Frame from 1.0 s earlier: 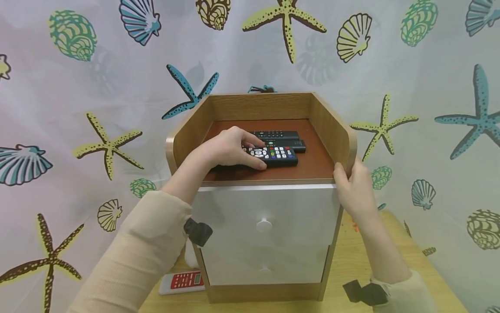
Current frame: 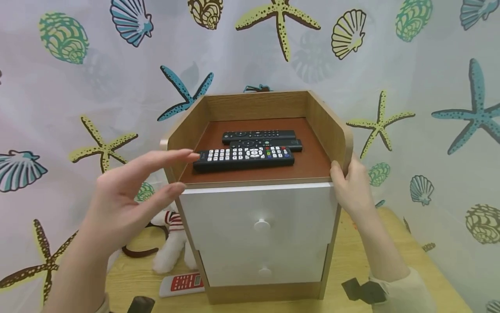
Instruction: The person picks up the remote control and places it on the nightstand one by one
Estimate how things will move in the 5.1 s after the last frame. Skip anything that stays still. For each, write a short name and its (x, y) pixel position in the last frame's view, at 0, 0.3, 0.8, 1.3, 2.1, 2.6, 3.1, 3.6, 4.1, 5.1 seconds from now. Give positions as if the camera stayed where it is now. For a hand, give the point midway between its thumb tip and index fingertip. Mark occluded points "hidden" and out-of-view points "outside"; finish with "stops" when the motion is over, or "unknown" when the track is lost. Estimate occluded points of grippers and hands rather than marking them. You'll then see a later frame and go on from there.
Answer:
red and white remote: (184, 283) (184, 283) (184, 283) (184, 283) (184, 282) (186, 283) (186, 285) (183, 288) (171, 291) (159, 292)
left hand: (183, 167) (149, 192) (146, 226) (170, 250) (183, 265) (188, 269) (192, 269) (190, 273) (178, 276) (167, 276)

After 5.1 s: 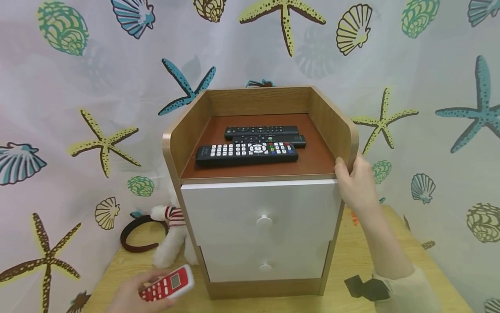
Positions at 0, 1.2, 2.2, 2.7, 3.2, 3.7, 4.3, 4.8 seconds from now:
black remote with white and colored buttons: (247, 152) (247, 152) (247, 152) (255, 148) (253, 141) (251, 137) stops
red and white remote: (163, 288) (221, 219) (256, 167) (254, 162) (253, 154) stops
slim black remote with dark buttons: (268, 139) (268, 139) (268, 139) (268, 139) (269, 131) stops
left hand: (168, 271) (227, 214) (255, 168) (254, 163) (253, 155) (251, 152) (248, 149) (235, 138)

